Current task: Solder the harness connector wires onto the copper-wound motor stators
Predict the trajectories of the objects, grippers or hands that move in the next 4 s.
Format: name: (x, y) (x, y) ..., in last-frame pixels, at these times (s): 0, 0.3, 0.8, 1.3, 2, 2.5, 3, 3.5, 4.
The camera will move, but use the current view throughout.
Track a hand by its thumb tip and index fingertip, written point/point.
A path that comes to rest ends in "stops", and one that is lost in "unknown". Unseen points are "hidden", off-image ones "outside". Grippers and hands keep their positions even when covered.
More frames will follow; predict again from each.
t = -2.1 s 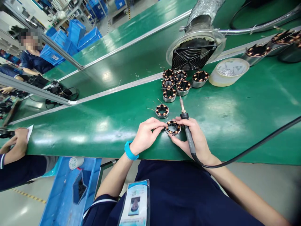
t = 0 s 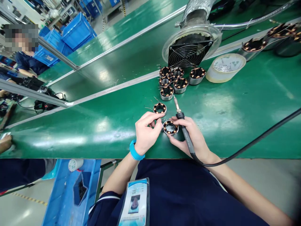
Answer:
soldering iron with black cord: (183, 127) (182, 127) (182, 127) (182, 127) (184, 126) (184, 126) (184, 126) (190, 124) (195, 101)
copper-wound motor stator: (171, 128) (171, 128) (171, 129) (171, 129) (170, 129) (170, 129) (170, 129) (176, 126) (189, 98)
left hand: (161, 119)/(165, 115) (155, 116)/(158, 112) (155, 120)/(159, 113) (161, 121)/(166, 114) (164, 121)/(160, 124) (160, 127)/(158, 127) (160, 127)/(160, 128) (168, 129)/(168, 131) (126, 127)/(125, 125)
right hand: (170, 134)/(173, 123) (170, 135)/(172, 124) (171, 135)/(172, 124) (170, 135)/(172, 124) (169, 134)/(174, 123) (169, 134)/(173, 124) (169, 134)/(173, 123) (173, 132)/(178, 120) (178, 109)/(181, 96)

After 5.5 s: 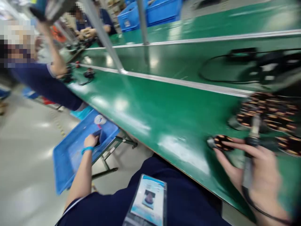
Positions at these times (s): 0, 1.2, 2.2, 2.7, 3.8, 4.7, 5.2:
soldering iron with black cord: (251, 154) (257, 153) (259, 153) (256, 151) stops
right hand: (213, 147)/(224, 140) (224, 148)/(243, 141) (227, 148)/(245, 140) (226, 147)/(244, 140) (223, 148)/(243, 140) (225, 148)/(244, 140) (222, 148)/(243, 140)

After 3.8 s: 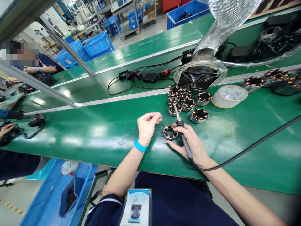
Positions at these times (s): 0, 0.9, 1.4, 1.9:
left hand: (160, 113)/(160, 115) (165, 115)/(164, 117) (169, 120)/(168, 118) (166, 119)/(164, 124)

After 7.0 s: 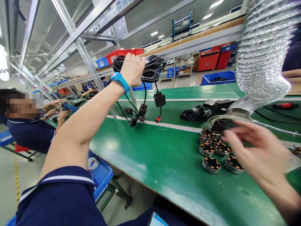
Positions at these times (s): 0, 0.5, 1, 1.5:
black cable harness bundle with red connectors: (141, 72) (143, 54) (143, 70) (162, 97)
left hand: (141, 78)/(142, 66) (144, 65)/(138, 42) (154, 63)/(146, 61) (156, 79)/(168, 81)
right hand: (211, 129)/(220, 113) (151, 115)/(176, 93) (167, 102)/(175, 96) (202, 51)/(200, 57)

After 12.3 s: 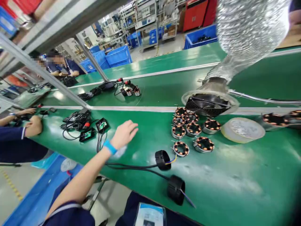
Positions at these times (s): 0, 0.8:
left hand: (138, 130)/(138, 127) (152, 132)/(149, 135)

